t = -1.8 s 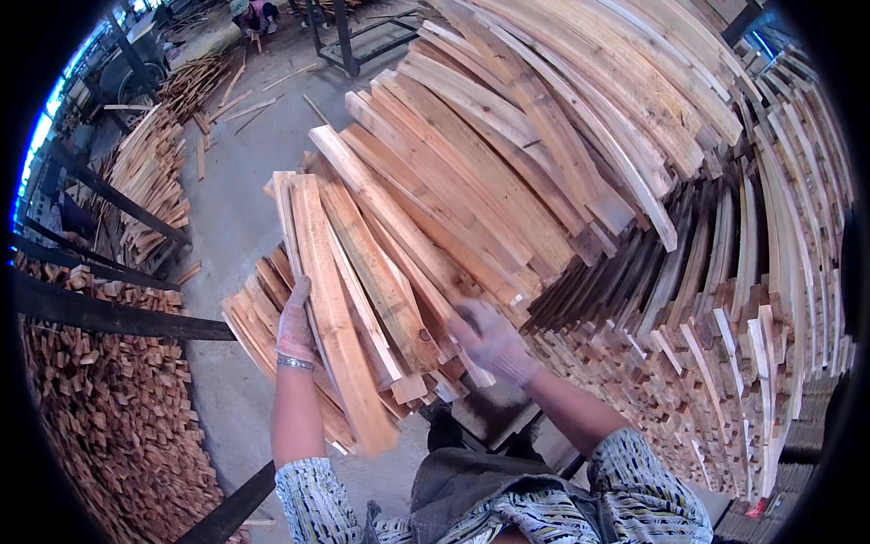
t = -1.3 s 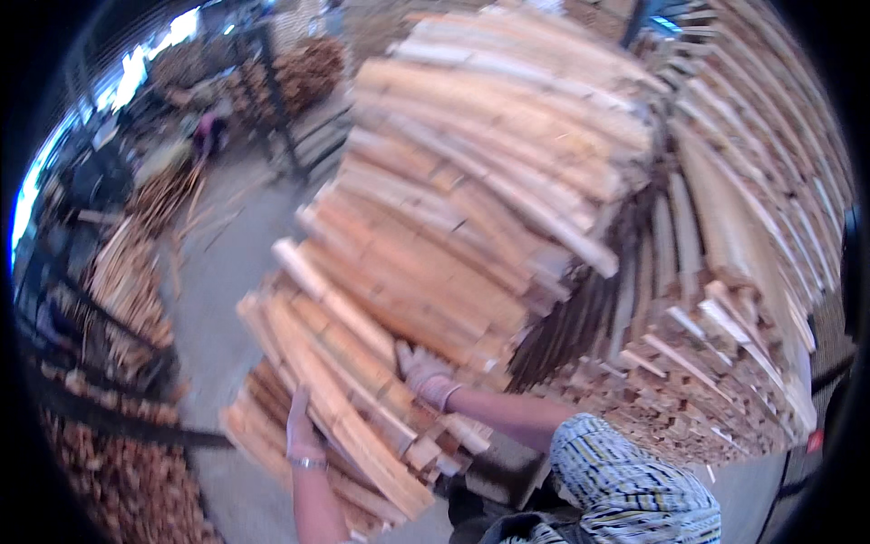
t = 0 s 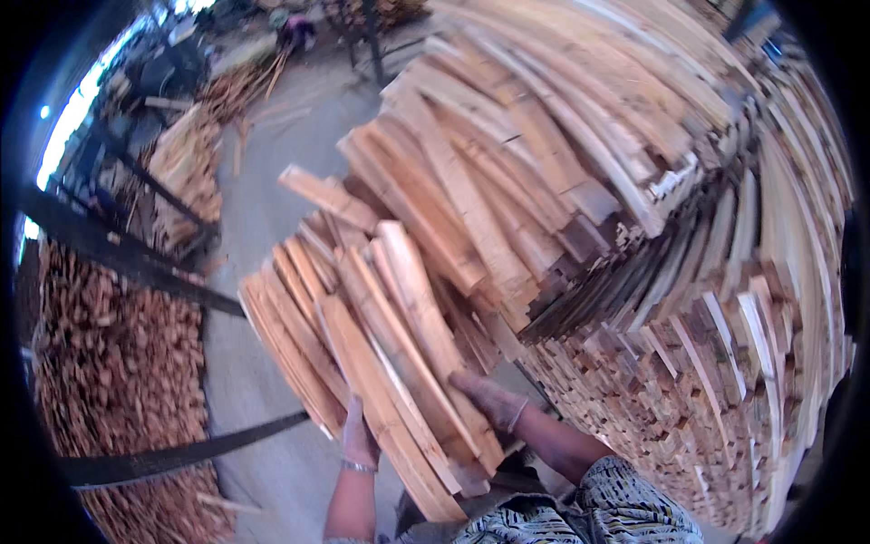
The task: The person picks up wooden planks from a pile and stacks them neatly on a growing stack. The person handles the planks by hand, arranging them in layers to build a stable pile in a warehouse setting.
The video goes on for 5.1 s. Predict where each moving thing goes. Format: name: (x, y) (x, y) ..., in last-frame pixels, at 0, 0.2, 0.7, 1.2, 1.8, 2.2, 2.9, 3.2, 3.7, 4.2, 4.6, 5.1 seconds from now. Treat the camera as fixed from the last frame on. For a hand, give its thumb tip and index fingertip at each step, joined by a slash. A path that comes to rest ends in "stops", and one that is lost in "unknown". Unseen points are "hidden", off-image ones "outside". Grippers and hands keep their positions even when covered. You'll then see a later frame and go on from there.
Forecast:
bundle of wooden planks: (405, 370) (406, 361) (808, 337) hidden hidden hidden (821, 421) (823, 407) hidden (821, 417) (822, 400) (817, 394)
left hand: (353, 404)/(361, 393) (404, 382)/(407, 370) (745, 405)/(707, 324) unknown
right hand: (452, 378)/(439, 389) (469, 426)/(459, 388) unknown

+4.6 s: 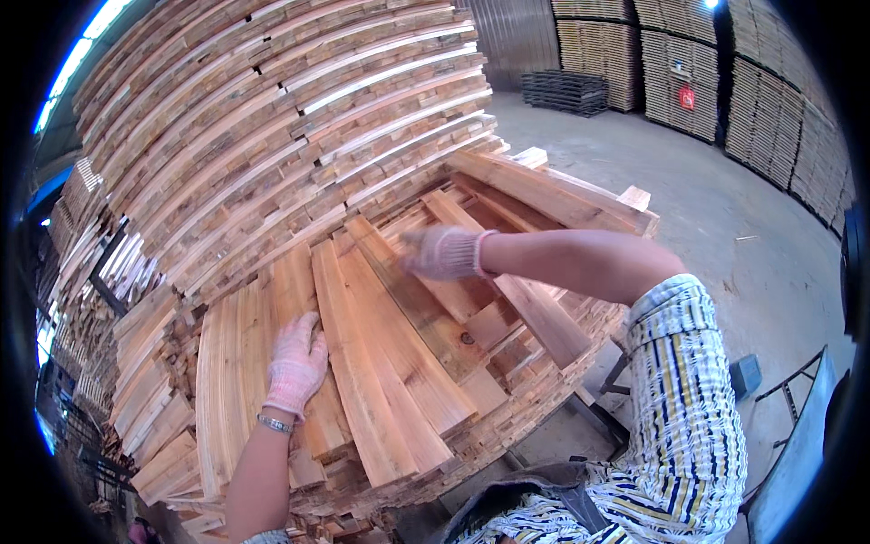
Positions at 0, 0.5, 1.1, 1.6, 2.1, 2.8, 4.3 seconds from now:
bundle of wooden planks: (421, 320) (425, 310) (430, 317) (428, 314) (448, 306) (444, 323) (436, 315)
left hand: (320, 336)/(311, 314) (324, 337)/(315, 314) (325, 332)/(320, 310) (326, 332)/(319, 310) (319, 339)/(312, 317) (325, 335)/(317, 313) (305, 361)/(290, 340)
right hand: (408, 255)/(415, 236) (523, 201)/(520, 187) (423, 265)/(434, 255) (540, 194)/(549, 175) (491, 221)/(509, 214) (434, 269)/(447, 237) (451, 249)/(434, 227)

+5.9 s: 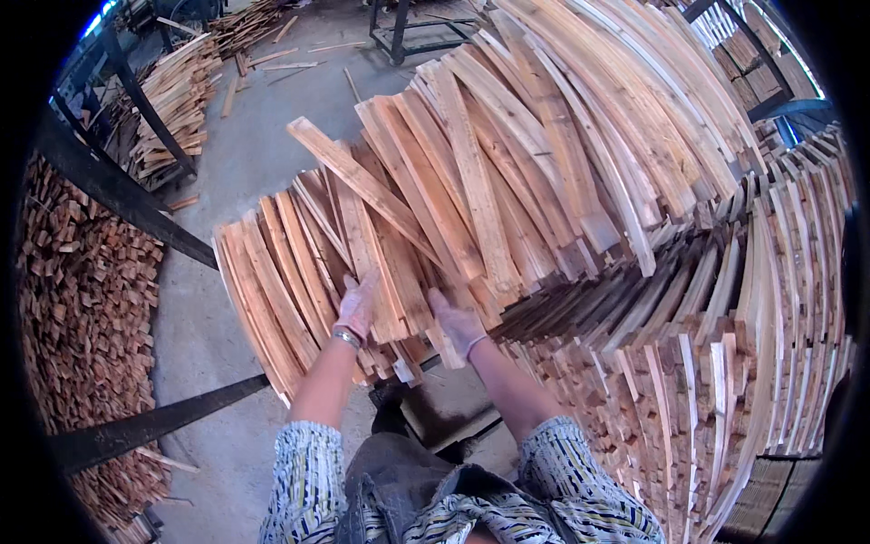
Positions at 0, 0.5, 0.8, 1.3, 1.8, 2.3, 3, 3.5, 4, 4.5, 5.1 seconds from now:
bundle of wooden planks: (391, 265) (385, 259) (401, 297) (449, 389) (508, 477) (739, 493) hidden hidden (751, 538) (736, 524) (739, 517)
left hand: (360, 292)/(364, 269) (385, 263)/(372, 263) (389, 325)/(402, 323) (450, 396)/(433, 384) (498, 500)/(486, 475) outside/(658, 496) unknown
right hand: (432, 299)/(447, 299) (388, 273)/(426, 274) (424, 338)/(424, 343) (476, 425)/(465, 428) (543, 512)/(526, 477) outside/(714, 511) unknown

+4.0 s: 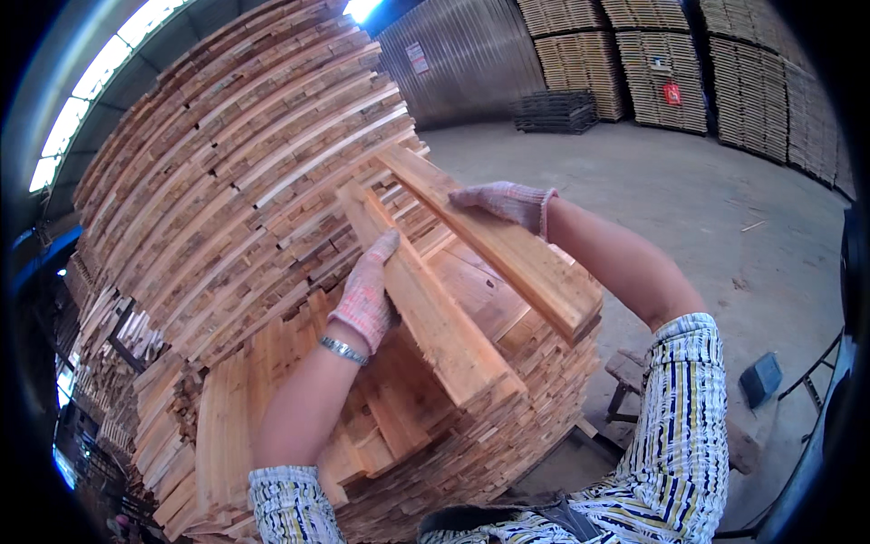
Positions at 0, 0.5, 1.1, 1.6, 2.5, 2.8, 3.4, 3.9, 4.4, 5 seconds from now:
bundle of wooden planks: (462, 272) (505, 264) (490, 273) (484, 283) (467, 293) (460, 310) (479, 305) hidden hidden hidden
left hand: (395, 226)/(405, 239) (471, 231)/(415, 230) (431, 278)/(404, 270) (398, 309)/(383, 282) (390, 296)/(373, 267) (387, 303)/(369, 275) (382, 321)/(369, 300) (402, 514)/(413, 491) outside outside
right hand: (450, 199)/(453, 218) (486, 218)/(485, 233) (481, 222)/(479, 236) (458, 235)/(458, 244) (475, 243)/(474, 234) (443, 279)/(441, 253) (489, 245)/(499, 250) (381, 491)/(376, 474) outside outside

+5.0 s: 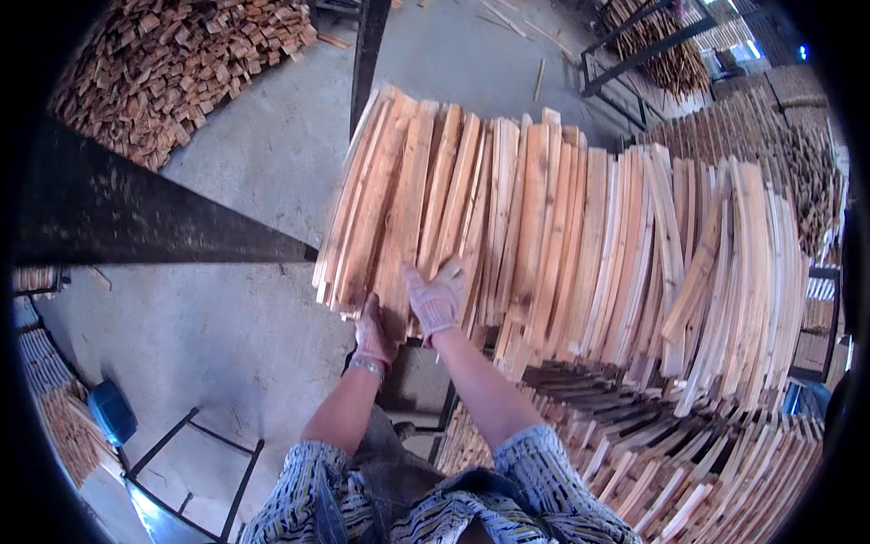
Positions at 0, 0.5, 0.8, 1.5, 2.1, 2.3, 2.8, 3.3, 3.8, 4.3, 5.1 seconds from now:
bundle of wooden planks: (415, 218) (450, 191) (483, 199) (448, 277) (453, 319) (478, 334) (656, 447) hidden outside outside outside
left hand: (376, 296)/(393, 297) (442, 305)/(443, 289) (411, 253)/(403, 242) (437, 340)/(414, 317) (418, 336)/(426, 336) (439, 347)/(445, 345) (546, 460)/(536, 436) outside unknown
right hand: (411, 269)/(462, 256) (467, 249)/(503, 230) (496, 246)/(518, 223) (450, 359)/(467, 334) (470, 364)/(468, 354) (478, 381)/(491, 356) (569, 508)/(589, 455) outside outside outside outside

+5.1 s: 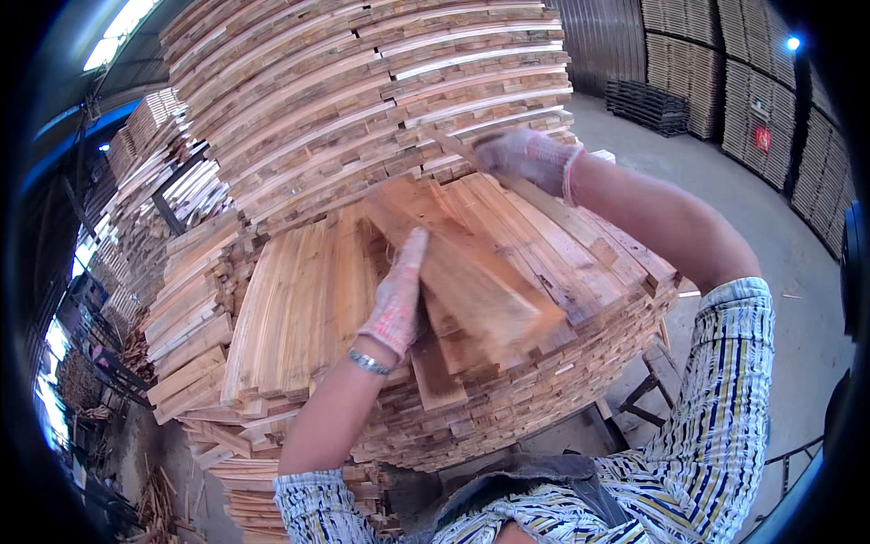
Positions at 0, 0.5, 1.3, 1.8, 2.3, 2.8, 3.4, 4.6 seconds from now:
bundle of wooden planks: (462, 272) (478, 261) (503, 247) (509, 243) (479, 266) (461, 260) (476, 243) (462, 262)
narrow wooden plank: hidden (511, 245) (633, 159) (647, 170) (626, 175) hidden hidden hidden
thin wooden plank: hidden hidden hidden hidden (482, 261) (536, 222) (627, 158) (628, 172)
long wooden plank: hidden hidden (525, 253) (525, 253) (524, 277) (577, 247) (591, 237) (708, 264)
left hand: (420, 231)/(430, 240) (429, 248)/(425, 242) (460, 233)/(452, 227) (469, 231)/(454, 223) (465, 231)/(440, 226) (440, 235)/(436, 231) (463, 221)/(454, 214) (457, 210)/(465, 223)
right hand: (471, 178)/(467, 175) (463, 248)/(468, 221) (631, 168)/(627, 158) (635, 160)/(635, 161) (469, 242)/(481, 216) (539, 210)/(531, 193) (643, 152)/(631, 145) (723, 235)/(731, 219)

